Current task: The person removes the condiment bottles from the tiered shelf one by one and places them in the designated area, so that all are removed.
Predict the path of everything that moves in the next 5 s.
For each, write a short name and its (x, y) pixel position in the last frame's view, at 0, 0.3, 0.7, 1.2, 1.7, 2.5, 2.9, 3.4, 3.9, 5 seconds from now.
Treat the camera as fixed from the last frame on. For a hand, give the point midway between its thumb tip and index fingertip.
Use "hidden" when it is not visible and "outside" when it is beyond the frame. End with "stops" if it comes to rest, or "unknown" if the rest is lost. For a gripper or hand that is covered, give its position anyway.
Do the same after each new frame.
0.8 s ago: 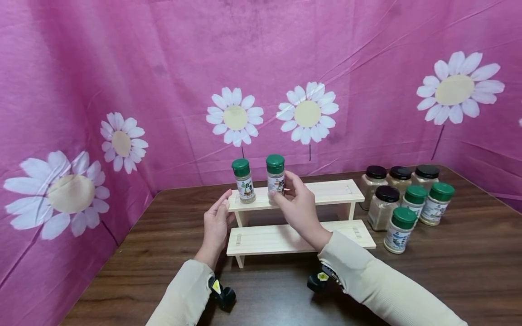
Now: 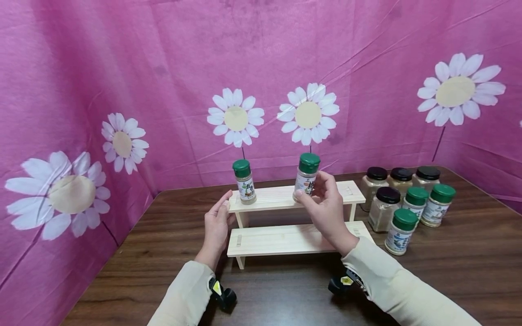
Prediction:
green-capped spice bottle with orange-marked label: (306, 177) (315, 179) (332, 179) (355, 179) (390, 180) (445, 191) (453, 199) (446, 216) (436, 230) (429, 228)
right hand: (310, 184) (321, 186) (338, 185) (361, 183) (398, 184) (454, 192) (460, 200) (453, 222) (440, 235) (435, 219)

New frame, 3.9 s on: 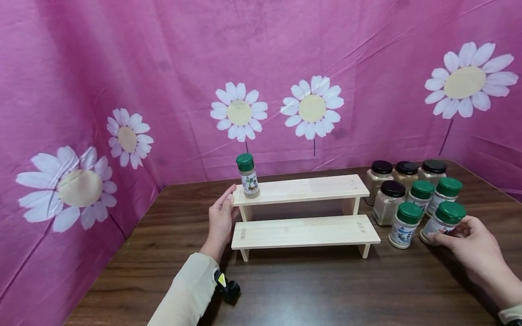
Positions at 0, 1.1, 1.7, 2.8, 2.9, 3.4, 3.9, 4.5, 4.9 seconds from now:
right hand: (445, 230) (441, 214) (436, 176) (339, 162) (331, 163) (299, 169) (271, 172) (252, 178) (251, 179)

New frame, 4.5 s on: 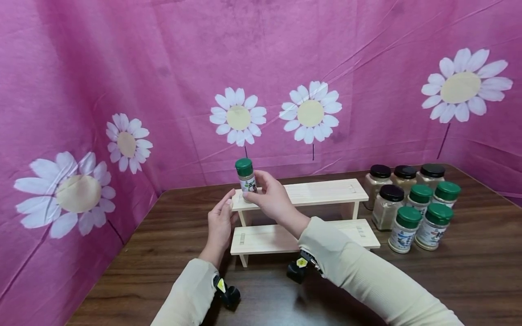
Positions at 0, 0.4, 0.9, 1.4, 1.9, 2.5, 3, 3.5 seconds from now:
green-capped spice bottle with green-marked label: (247, 180) (247, 180) (246, 180) (254, 174) (272, 166) (305, 157) (340, 150) (382, 142)
right hand: (252, 182) (250, 183) (251, 183) (257, 177) (276, 169) (311, 159) (347, 149) (389, 141)

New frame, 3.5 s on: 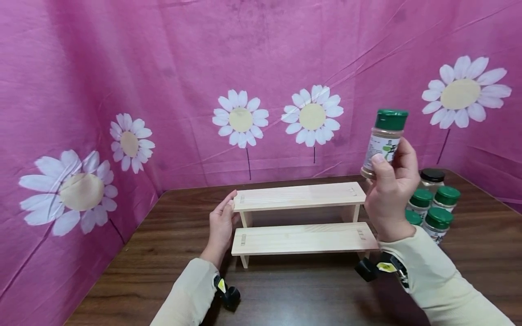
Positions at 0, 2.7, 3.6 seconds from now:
green-capped spice bottle with green-marked label: (383, 146) hidden (461, 224)

